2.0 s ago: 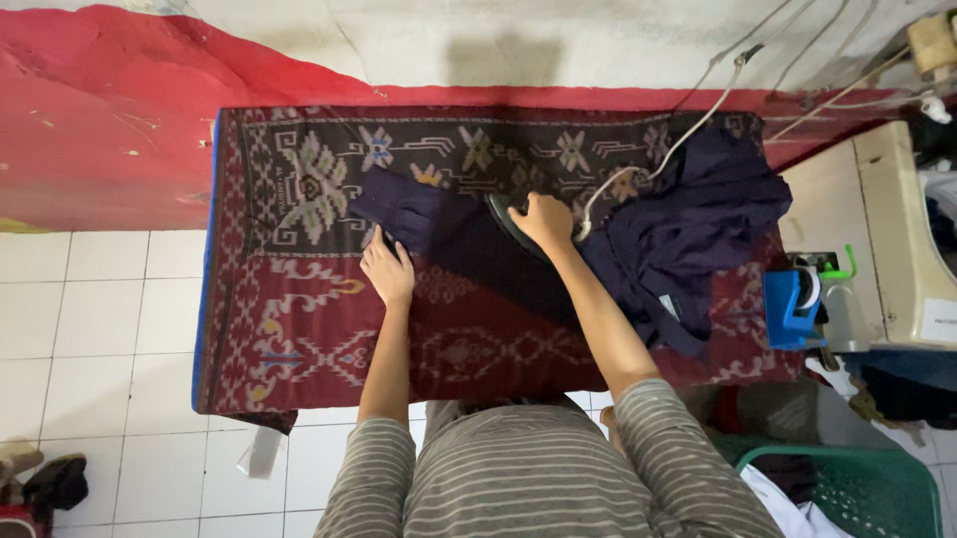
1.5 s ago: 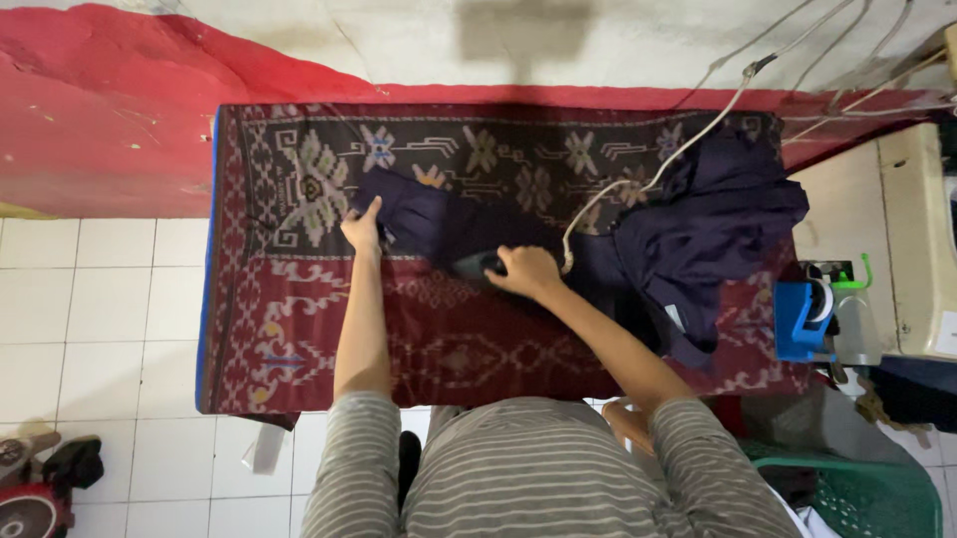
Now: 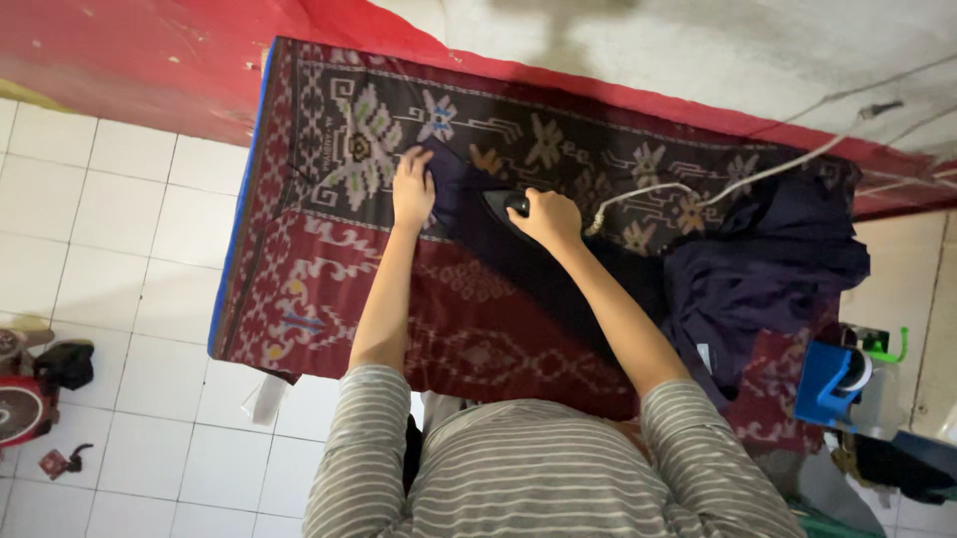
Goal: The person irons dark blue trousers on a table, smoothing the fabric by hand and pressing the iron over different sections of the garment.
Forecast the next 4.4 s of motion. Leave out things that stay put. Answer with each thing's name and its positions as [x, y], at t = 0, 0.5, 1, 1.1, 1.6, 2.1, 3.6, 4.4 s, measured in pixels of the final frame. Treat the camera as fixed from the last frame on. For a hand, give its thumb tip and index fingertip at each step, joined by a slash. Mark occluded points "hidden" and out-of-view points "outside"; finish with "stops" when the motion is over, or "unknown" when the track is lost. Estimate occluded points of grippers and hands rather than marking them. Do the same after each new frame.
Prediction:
black corded clothes iron: [519, 208] [528, 218] [478, 173] [475, 175] [485, 183] [481, 171] [445, 192] [505, 270]
left hand: [432, 173]/[428, 151] [425, 138]/[415, 140] [422, 135]/[411, 137] [422, 136]/[410, 139] [409, 142]/[409, 145] [410, 168]/[404, 163] [382, 212]/[384, 211] [397, 240]/[399, 239]
right hand: [511, 208]/[533, 202] [521, 217]/[545, 208] [467, 178]/[488, 168] [466, 175]/[486, 165] [474, 187]/[496, 178] [472, 170]/[492, 162] [435, 189]/[456, 181] [493, 259]/[515, 252]

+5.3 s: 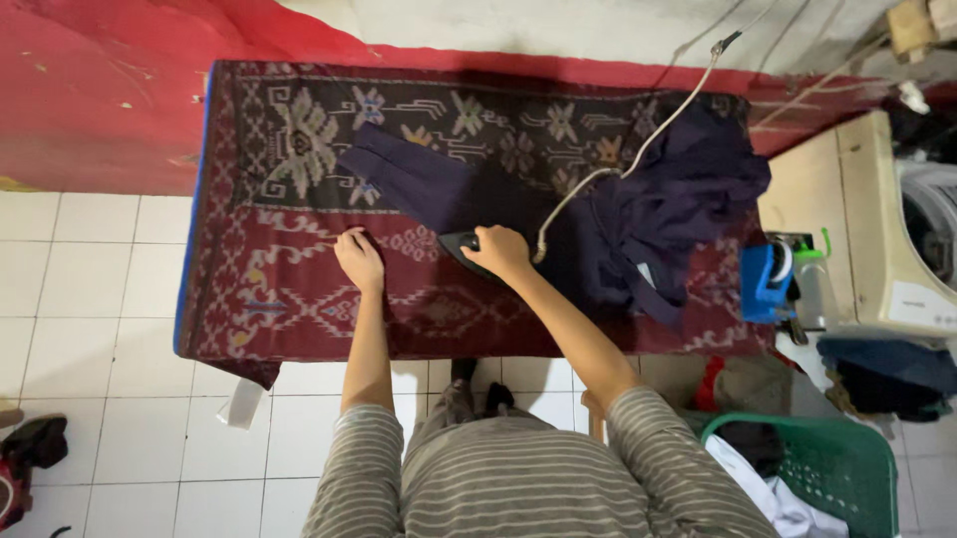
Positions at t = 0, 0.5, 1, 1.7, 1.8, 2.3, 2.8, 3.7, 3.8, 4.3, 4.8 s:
black corded clothes iron: [474, 248] [564, 272] [579, 230] [576, 136] [586, 94] [599, 85] [615, 83] stops
dark blue garment: [598, 218] [598, 218] [598, 218] [589, 216] [586, 217] [588, 213] [588, 213] [620, 226] [621, 226] [624, 224] [576, 194]
left hand: [358, 232]/[361, 230] [383, 225]/[377, 221] [456, 197]/[456, 190] [494, 157]/[497, 153] [494, 158]/[496, 154] [500, 162]/[502, 159] [543, 206]/[547, 200] [612, 312]/[613, 302] [613, 302]/[612, 298] [614, 247]/[605, 245] [621, 248]/[591, 228]
right hand: [464, 249]/[483, 243] [554, 253]/[578, 262] [570, 209]/[589, 222] [566, 126]/[588, 134] [577, 115]/[595, 123] [577, 116]/[587, 114] [613, 212]/[622, 195] [649, 278]/[661, 266] [655, 279]/[672, 262] [630, 230]/[640, 237] [621, 168]/[615, 157]

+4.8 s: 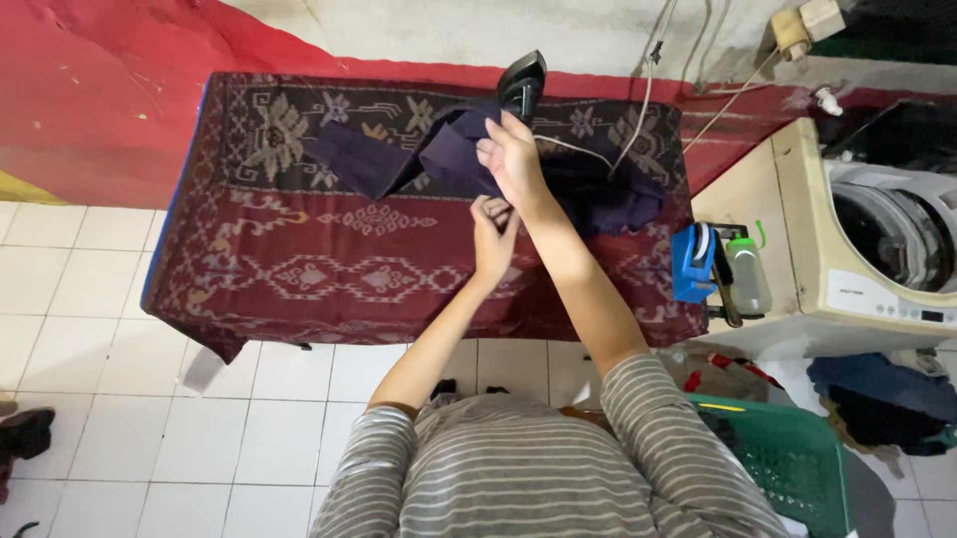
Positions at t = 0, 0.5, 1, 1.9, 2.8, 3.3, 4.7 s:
dark blue garment: [471, 158] [466, 160] [447, 159] [493, 176] [485, 207] [482, 217] [518, 221]
left hand: [520, 212]/[494, 195] [473, 184]/[464, 185] [449, 156]/[436, 147] [503, 229]/[494, 214] [483, 138]/[468, 130] [489, 146]/[488, 134] [407, 174]/[404, 172]
right hand: [491, 124]/[486, 116] [486, 142]/[484, 124] [447, 191]/[445, 175] [544, 129]/[532, 114] [594, 152]/[595, 149] [541, 184]/[548, 161] [657, 146]/[657, 140]

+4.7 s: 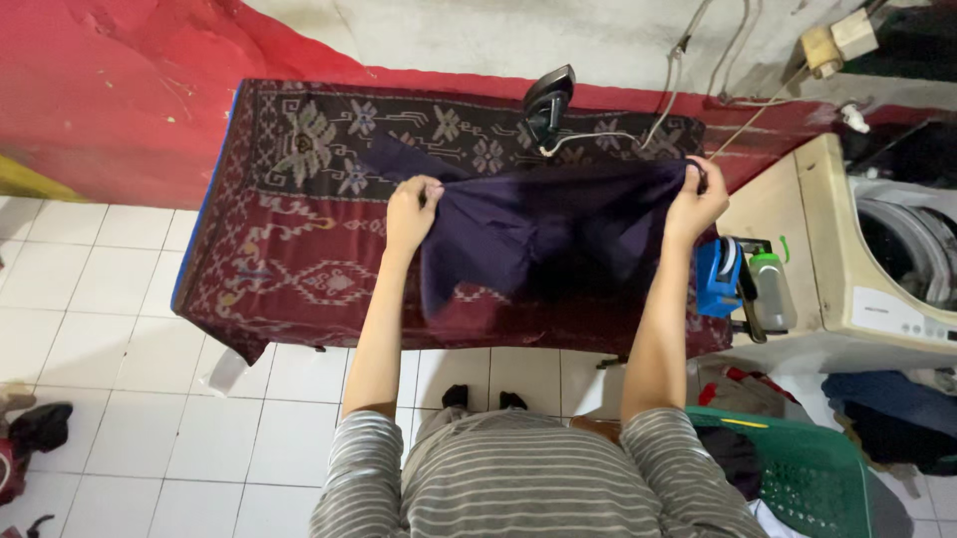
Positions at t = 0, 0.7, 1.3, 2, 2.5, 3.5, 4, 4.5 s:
dark blue garment: [546, 239] [500, 231] [504, 250] [547, 275] [587, 364] [580, 291] [595, 265] [604, 285]
left hand: [437, 190]/[434, 188] [414, 169]/[412, 165] [419, 213]/[407, 212] [490, 225]/[489, 218] [553, 313]/[549, 303] [490, 198]/[489, 195] [573, 352]/[592, 348] [560, 272]/[547, 243]
right hand: [690, 168]/[690, 162] [535, 201]/[537, 189] [497, 234]/[499, 209] [619, 273]/[621, 258] [654, 397]/[657, 392] [717, 224]/[712, 229] [712, 182]/[705, 181] [708, 204]/[707, 202]

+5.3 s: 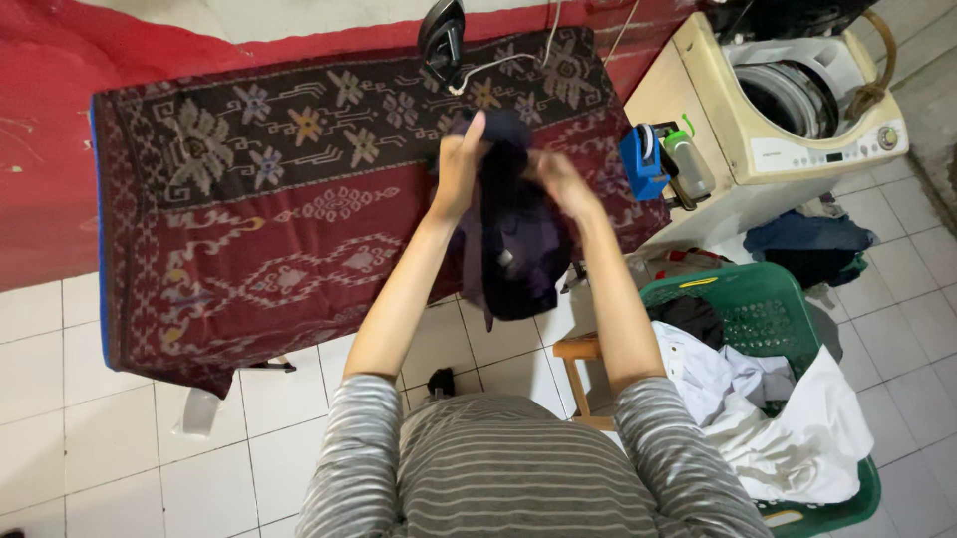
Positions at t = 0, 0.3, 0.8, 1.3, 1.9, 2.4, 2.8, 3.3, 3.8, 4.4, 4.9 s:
dark blue garment: [508, 217] [504, 197] [533, 166] [543, 173] [531, 217] [518, 218] [559, 202] [602, 204] [543, 214] [493, 241] [536, 223]
left hand: [476, 127]/[484, 153] [505, 111]/[513, 104] [478, 183]/[479, 161] [428, 142]/[438, 113] [501, 121]/[498, 119] [505, 126]/[501, 121] [450, 157]/[466, 133] [433, 129]/[432, 127] [392, 132]/[400, 148] [362, 172]/[381, 161] [320, 168]/[326, 169]
right hand: [530, 163]/[519, 166] [529, 155]/[525, 160] [622, 110]/[597, 95] [649, 100]/[628, 88] [546, 176]/[554, 145] [526, 177]/[528, 171] [656, 110]/[655, 116] [776, 121]/[770, 134] [638, 155]/[638, 160] [540, 264]/[549, 248] [652, 196]/[645, 183]

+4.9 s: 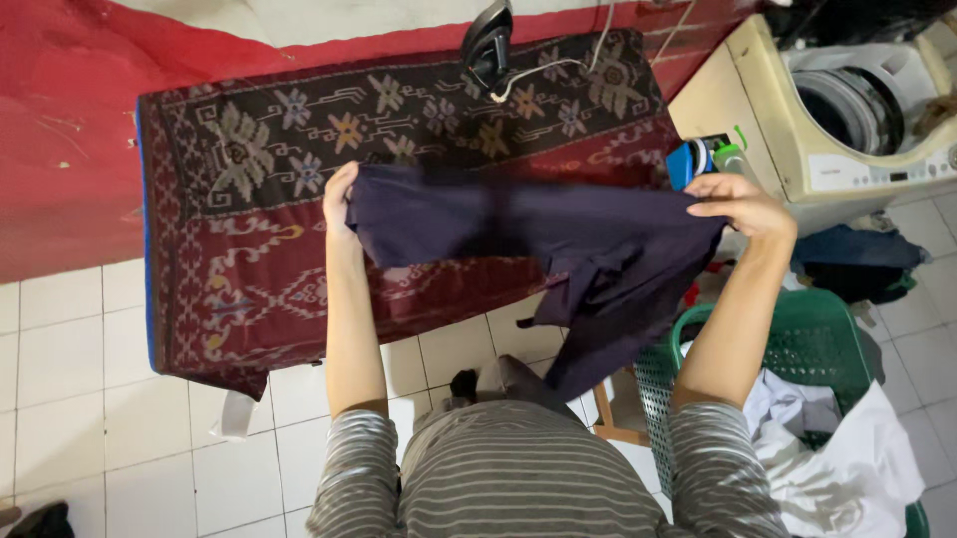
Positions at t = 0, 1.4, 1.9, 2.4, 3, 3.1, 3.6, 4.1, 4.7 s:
dark blue garment: [576, 247] [509, 134] [508, 138] [529, 142] [529, 142] [529, 142] [529, 142] [516, 155] [519, 158]
left hand: [352, 171]/[358, 172] [356, 174]/[327, 199] [321, 169]/[316, 166] [463, 175]/[446, 151] [417, 184]/[399, 168] [417, 186]/[398, 170] [404, 185]/[376, 162] [531, 216]/[546, 187] [539, 214]/[548, 197]
right hand: [699, 214]/[691, 199] [542, 115]/[549, 108] [543, 118]/[541, 116] [486, 174]/[493, 145] [583, 174]/[567, 148] [580, 192]/[560, 161] [543, 186]/[549, 142] [545, 139]/[546, 134] [557, 139]/[563, 143]

